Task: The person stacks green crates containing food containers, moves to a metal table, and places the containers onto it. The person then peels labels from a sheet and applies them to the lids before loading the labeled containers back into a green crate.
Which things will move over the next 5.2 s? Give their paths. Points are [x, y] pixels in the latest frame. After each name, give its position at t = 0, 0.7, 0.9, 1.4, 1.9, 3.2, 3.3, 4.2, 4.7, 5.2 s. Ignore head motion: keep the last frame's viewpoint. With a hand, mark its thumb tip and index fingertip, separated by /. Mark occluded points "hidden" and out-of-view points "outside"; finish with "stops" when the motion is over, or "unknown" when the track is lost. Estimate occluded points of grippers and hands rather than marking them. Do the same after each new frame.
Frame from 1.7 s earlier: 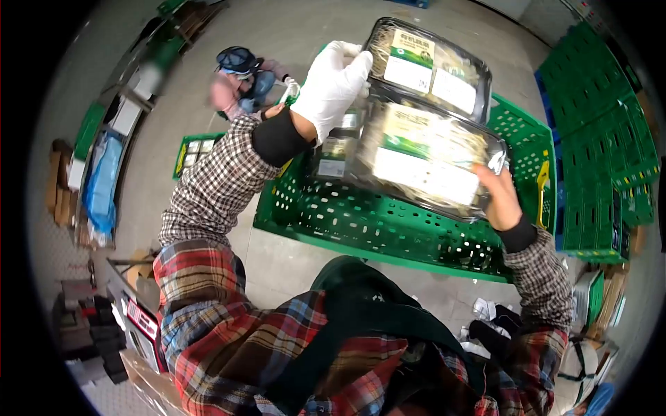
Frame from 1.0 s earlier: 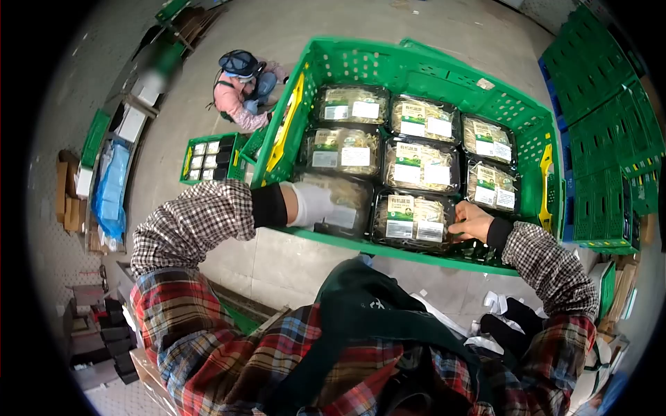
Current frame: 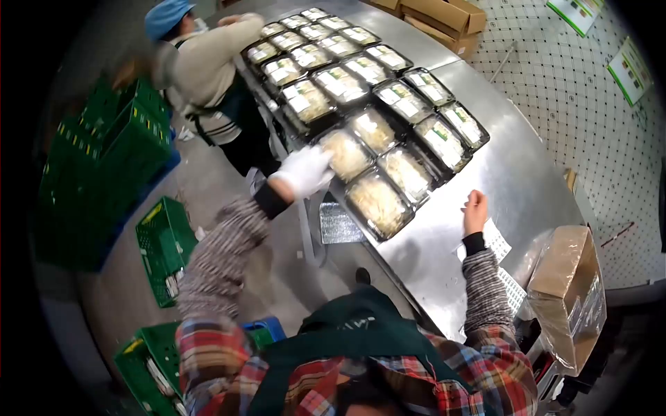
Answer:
black tray of bean sprouts: [404, 102] [409, 105] [396, 110] hidden outside hidden hidden hidden hidden hidden
black tray of bean sprouts: [429, 86] [430, 85] [416, 79] hidden outside hidden hidden hidden outside outside
black tray of bean sprouts: [442, 142] [438, 151] [447, 154] [302, 191] [164, 317] hidden hidden hidden hidden hidden
black tray of bean sprouts: [464, 125] [466, 117] [461, 123] [194, 211] [170, 376] hidden hidden hidden hidden hidden
black tray of bean sprouts: [307, 101] [307, 101] [307, 101] [307, 101] [307, 101] [307, 101] [307, 101] [313, 110] [240, 149] [168, 405]
black tray of bean sprouts: [340, 84] [340, 84] [340, 84] [340, 84] [340, 84] [340, 84] [340, 84] [332, 85] [254, 102] [126, 407]
black tray of bean sprouts: [366, 70] [366, 70] [366, 70] [366, 70] [366, 70] [366, 70] [366, 70] [390, 78] [362, 94] [143, 293]
black tray of bean sprouts: [388, 57] [388, 57] [388, 57] [388, 57] [388, 57] [388, 57] [388, 57] [401, 56] [354, 54] [103, 304]
left hand: [328, 171]/[330, 150] [411, 75]/[403, 76] [413, 65]/[404, 64] unknown
right hand: [468, 193]/[467, 192] [479, 145]/[481, 151] [484, 144]/[483, 151] [224, 158]/[216, 135] [133, 359]/[135, 349] [170, 228]/[167, 215] [291, 133]/[292, 132] [417, 61]/[422, 68] [377, 46]/[380, 42] [85, 295]/[85, 291]

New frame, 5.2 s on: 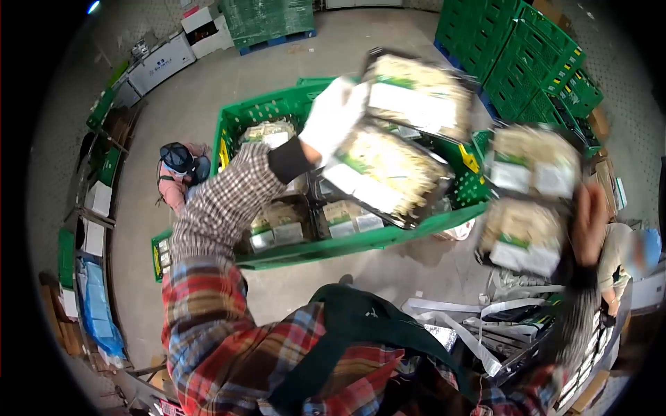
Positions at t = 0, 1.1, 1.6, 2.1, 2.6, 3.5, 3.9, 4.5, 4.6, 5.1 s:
black tray of bean sprouts: [578, 349] [578, 349] [567, 351] [550, 337] [477, 281] hidden hidden hidden hidden hidden
black tray of bean sprouts: [576, 369] [576, 369] [575, 370] [578, 337] [557, 217] [313, 168] [426, 83] hidden hidden hidden
black tray of bean sprouts: [573, 386] [573, 386] [557, 385] [546, 411] [561, 318] hidden hidden hidden hidden hidden
black tray of bean sprouts: [570, 399] [570, 399] [560, 401] [568, 409] [580, 264] [423, 98] hidden hidden hidden hidden
left hand: [367, 90]/[357, 98] [562, 304]/[572, 301] [587, 356]/[587, 351] [599, 355]/[599, 351] [533, 203]/[521, 199] [290, 65]/[295, 75] [392, 16]/[384, 9] [526, 155]/[507, 161] [561, 215]/[547, 220] [563, 276]/[572, 245]
right hand: [582, 192]/[580, 188] [553, 405]/[545, 409] [546, 402]/[542, 407] outside [607, 290]/[606, 286] [456, 89]/[452, 86] [471, 112]/[467, 107] [571, 378]/[570, 375] [550, 405]/[548, 405] [557, 379]/[552, 380]

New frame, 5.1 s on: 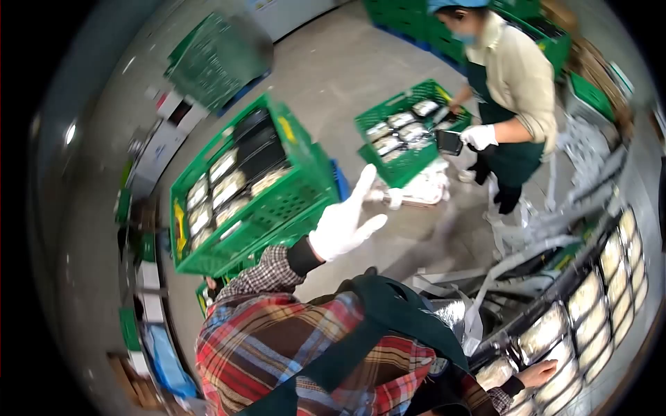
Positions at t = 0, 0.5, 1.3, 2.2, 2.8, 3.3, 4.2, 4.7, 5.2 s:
strip of white labels: hidden hidden [469, 319] [394, 414] [423, 411] [430, 407] outside outside outside
left hand: [379, 221]/[369, 174] [391, 243]/[407, 216] [471, 329]/[472, 329] outside [381, 412]/outside [429, 406]/outside outside outside outside
right hand: [556, 361]/[555, 360] [433, 387]/[431, 383] outside [383, 413]/outside outside [419, 413]/outside outside outside outside

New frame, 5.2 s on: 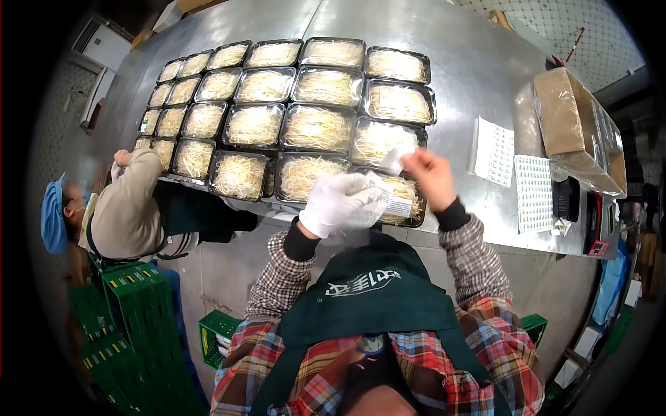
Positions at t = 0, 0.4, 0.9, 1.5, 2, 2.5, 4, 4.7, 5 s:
strip of white labels: [369, 203] [337, 168] [354, 152] [308, 140] [279, 167] [279, 141] [256, 238] [264, 240] [244, 239]
white printed label: [393, 160] [416, 107] [411, 105] [404, 103] [404, 103] [404, 103] hidden hidden hidden
left hand: [375, 194]/[372, 186] [325, 165]/[333, 155] [354, 149]/[346, 149] [297, 131]/[295, 134] [268, 183]/[268, 172] [265, 139]/[264, 144] [247, 235]/[251, 225] [263, 240]/[269, 231] [239, 233]/[240, 224]
right hand: [405, 159]/[402, 162] [421, 110]/[430, 104] [397, 92]/[395, 95] [337, 125]/[331, 119] [340, 45]/[351, 49] [292, 136]/[288, 133] [338, 127]/[341, 112] [325, 177]/[338, 182] [328, 186]/[332, 177]

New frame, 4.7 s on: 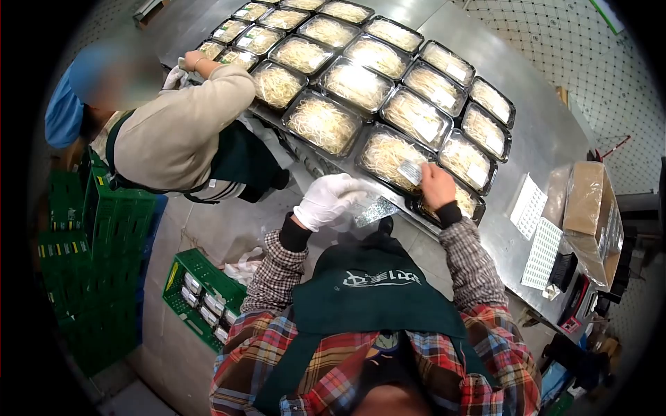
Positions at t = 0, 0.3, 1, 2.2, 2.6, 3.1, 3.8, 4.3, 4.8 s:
strip of white labels: [362, 196] [347, 186] [280, 189] [312, 137] [325, 125] [332, 120] [335, 131] [305, 154] [289, 163]
left hand: [362, 196]/[373, 189] [344, 178]/[350, 169] [283, 181]/[286, 168] [314, 125]/[316, 118] [326, 111]/[326, 107] [330, 113]/[330, 104] [332, 129]/[326, 127] [298, 149]/[299, 149] [281, 154]/[283, 149]
right hand: [423, 165]/[427, 174] [422, 173]/[428, 167] [325, 131]/[345, 130] [365, 95]/[381, 95] [349, 103]/[348, 105] [385, 58]/[394, 55] [403, 40]/[405, 45] [400, 38]/[415, 33] [337, 139]/[322, 115]

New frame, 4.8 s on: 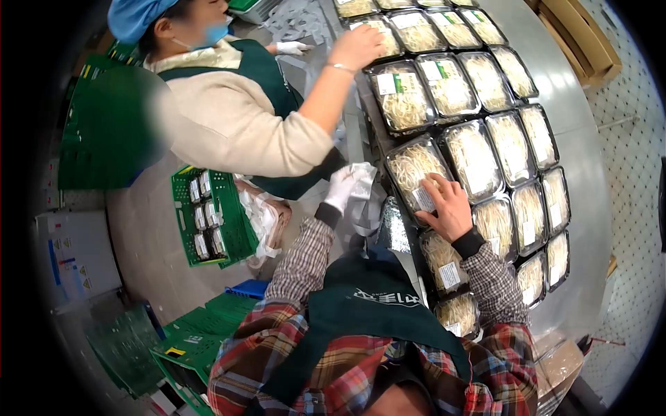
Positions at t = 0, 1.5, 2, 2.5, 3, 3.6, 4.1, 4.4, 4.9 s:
strip of white labels: [363, 185] [234, 40] [281, 2] outside outside outside outside outside outside
left hand: [363, 172]/[368, 167] [232, 28]/[234, 27] outside/[278, 1] outside outside outside outside outside outside
right hand: [422, 213]/[427, 182] [329, 106]/[332, 93] [279, 0]/outside outside [372, 36]/[372, 45] outside outside/[348, 8] [350, 7]/[356, 6] outside

